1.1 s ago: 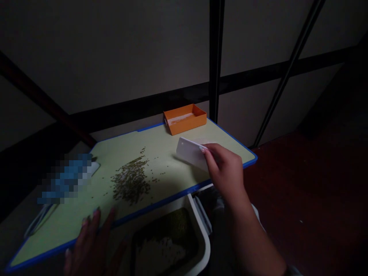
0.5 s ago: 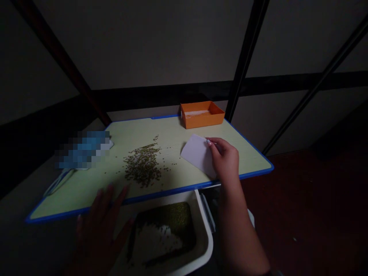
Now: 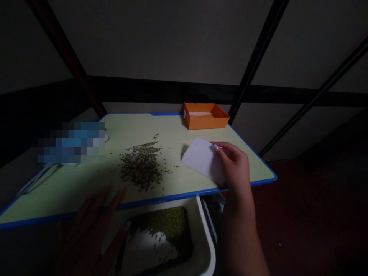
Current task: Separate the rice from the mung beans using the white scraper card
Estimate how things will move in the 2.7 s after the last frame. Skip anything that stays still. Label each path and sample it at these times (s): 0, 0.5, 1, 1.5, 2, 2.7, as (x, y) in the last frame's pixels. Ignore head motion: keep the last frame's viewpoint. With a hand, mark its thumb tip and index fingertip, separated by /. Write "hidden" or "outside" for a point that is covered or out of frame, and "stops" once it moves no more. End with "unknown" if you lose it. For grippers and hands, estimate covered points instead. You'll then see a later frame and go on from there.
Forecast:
white scraper card: (204, 160) (196, 162) (195, 167) (195, 170) (189, 173) (205, 165)
right hand: (215, 147)/(212, 146) (206, 149)/(201, 148) (203, 152)/(199, 152) (203, 154)/(200, 154) (196, 157)/(192, 157) (215, 151)/(213, 148)

